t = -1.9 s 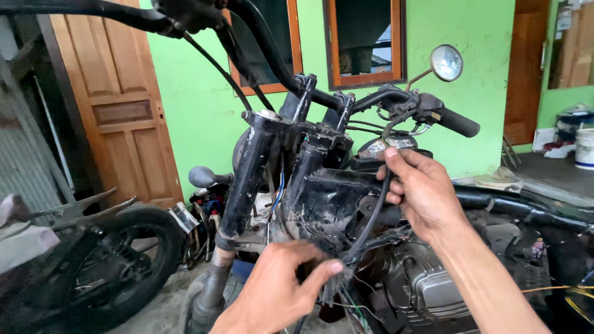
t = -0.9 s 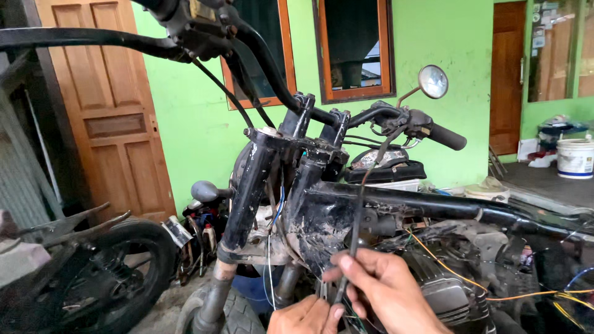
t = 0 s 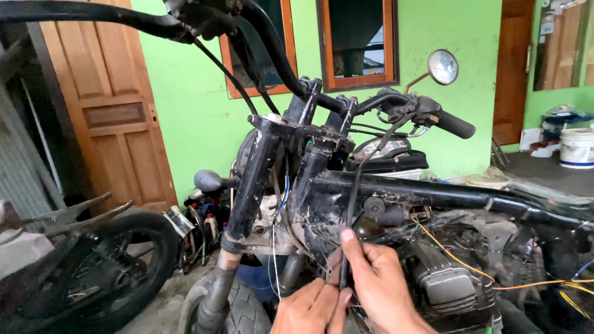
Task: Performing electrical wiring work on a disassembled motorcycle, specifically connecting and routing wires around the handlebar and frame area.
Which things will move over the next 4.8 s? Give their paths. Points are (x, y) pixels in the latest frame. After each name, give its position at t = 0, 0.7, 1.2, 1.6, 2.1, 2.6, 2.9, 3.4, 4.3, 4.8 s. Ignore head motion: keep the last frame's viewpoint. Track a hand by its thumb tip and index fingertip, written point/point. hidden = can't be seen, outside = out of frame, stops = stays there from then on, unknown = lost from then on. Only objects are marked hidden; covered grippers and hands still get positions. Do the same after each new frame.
black sleeved wire harness: (351, 213) (352, 210) (364, 217) (370, 221) (343, 213) (360, 212) (365, 225) (360, 229) (364, 226) (354, 207)
left hand: (347, 290)/(333, 311) (346, 285)/(332, 302) (346, 295)/(331, 310) (372, 288)/(349, 315) (326, 262)/(323, 305) (356, 277)/(350, 309) (370, 291)/(352, 323) (342, 298)/(339, 308) (348, 282)/(331, 308) (336, 268)/(332, 301)
right hand: (346, 232)/(330, 267) (344, 237)/(328, 249) (346, 273)/(333, 265) (371, 167)/(363, 174) (336, 228)/(319, 229) (365, 204)/(347, 204) (364, 214)/(351, 208) (341, 274)/(332, 263) (364, 191)/(352, 194) (349, 224)/(329, 241)

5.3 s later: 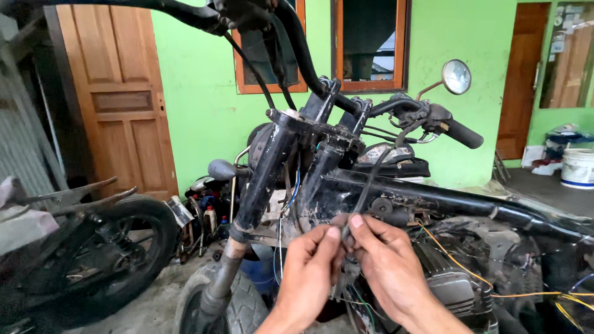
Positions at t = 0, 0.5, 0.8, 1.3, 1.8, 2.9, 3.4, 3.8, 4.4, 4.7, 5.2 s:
black sleeved wire harness: (360, 202) (355, 208) (362, 205) (366, 207) (383, 175) (397, 151) (397, 152) (400, 152) (404, 155) (404, 155) (401, 148)
left hand: (338, 229)/(342, 253) (333, 238)/(335, 263) (345, 254)/(340, 266) (337, 250)/(326, 260) (380, 158)/(377, 155) (397, 153)/(396, 148) (397, 161)/(395, 157) (395, 162)/(394, 154) (395, 165)/(401, 159) (396, 166)/(397, 161) (392, 157)/(388, 150)
right hand: (354, 221)/(336, 221) (345, 229)/(338, 215) (352, 218)/(340, 240) (374, 175)/(367, 175) (384, 195)/(375, 195) (412, 134)/(409, 142) (408, 137)/(408, 143) (408, 136)/(407, 144) (414, 134)/(415, 143) (415, 137)/(406, 139) (425, 144)/(430, 120)

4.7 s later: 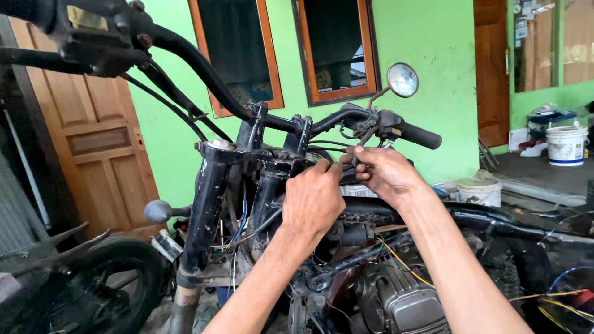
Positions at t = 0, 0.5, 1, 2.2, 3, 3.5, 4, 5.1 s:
black sleeved wire harness: (345, 167) (341, 161) (340, 161) (403, 197) (390, 161) (385, 160) stops
left hand: (337, 179)/(339, 174) (331, 171)/(330, 164) (326, 179)/(331, 164) (377, 166)/(384, 170) (379, 157)/(379, 157) (373, 158)/(372, 158) (370, 159)/(370, 159) (368, 158)/(371, 161)
right hand: (352, 148)/(346, 150) (363, 154)/(367, 128) (350, 162)/(344, 144) (385, 158)/(381, 153) (392, 170)/(396, 166) (390, 163)/(391, 168) (384, 166)/(388, 169) (386, 160)/(385, 167)

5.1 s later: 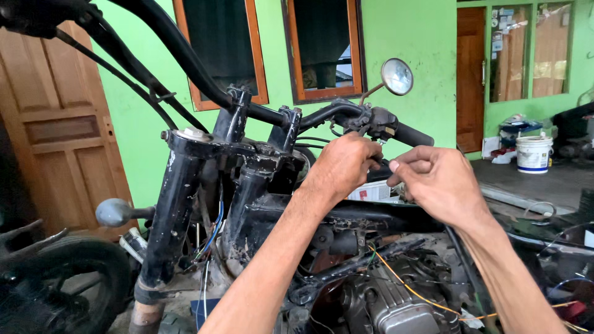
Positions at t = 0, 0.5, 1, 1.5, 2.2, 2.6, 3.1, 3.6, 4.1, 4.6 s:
black sleeved wire harness: (385, 166) (380, 166) (390, 169) (385, 166) (409, 212) (297, 164) (327, 197) (337, 205) (326, 214) (330, 177)
left hand: (369, 161)/(372, 165) (368, 165)/(375, 164) (373, 170)/(377, 165) (371, 166)/(378, 165) (370, 160)/(375, 162) (343, 118)/(348, 139) (353, 175)/(340, 190) (357, 170)/(345, 181) (309, 274)/(300, 257) (249, 295)/(249, 291)
right hand: (392, 164)/(390, 172) (384, 170)/(387, 176) (399, 178)/(397, 183) (391, 170)/(388, 180) (388, 154)/(375, 174) (345, 153)/(334, 136) (348, 141)/(348, 154) (352, 135)/(354, 145) (332, 152)/(354, 169) (303, 267)/(283, 242)

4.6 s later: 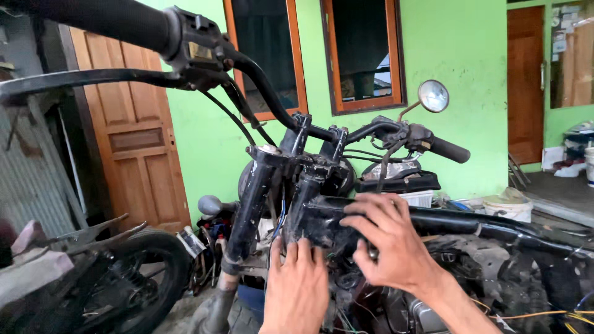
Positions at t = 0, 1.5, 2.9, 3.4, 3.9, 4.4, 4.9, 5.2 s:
black sleeved wire harness: (382, 176) (323, 178) (330, 189) (351, 179) (369, 180) (368, 163) (353, 127) (349, 113)
left hand: (318, 264)/(316, 263) (284, 220)/(299, 236) (332, 237)/(327, 247) (314, 234)/(310, 230) (299, 205)/(294, 201) (356, 109)/(349, 111) (338, 110)/(339, 112) (340, 99)/(345, 103)
right hand: (361, 244)/(345, 225) (357, 169)/(354, 147) (327, 191)/(327, 184) (346, 174)/(345, 164) (358, 169)/(354, 165) (355, 151)/(358, 148) (376, 133)/(374, 132) (362, 118)/(360, 109)

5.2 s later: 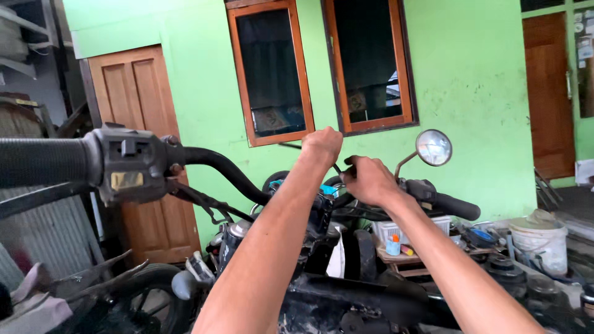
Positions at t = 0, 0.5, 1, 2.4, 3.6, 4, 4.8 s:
black sleeved wire harness: (334, 166) (304, 151) (279, 189) hidden hidden hidden hidden
left hand: (324, 148)/(331, 151) (300, 160)/(307, 164) (256, 308)/(250, 290) (251, 293)/(247, 279) (263, 295)/(242, 286) (261, 327)/(249, 320) (259, 314)/(252, 316)
right hand: (347, 176)/(346, 163) (319, 146)/(316, 153) (281, 185)/(296, 196) (290, 223)/(282, 227) (292, 224)/(283, 227) (300, 224)/(291, 227) (289, 225)/(283, 232)

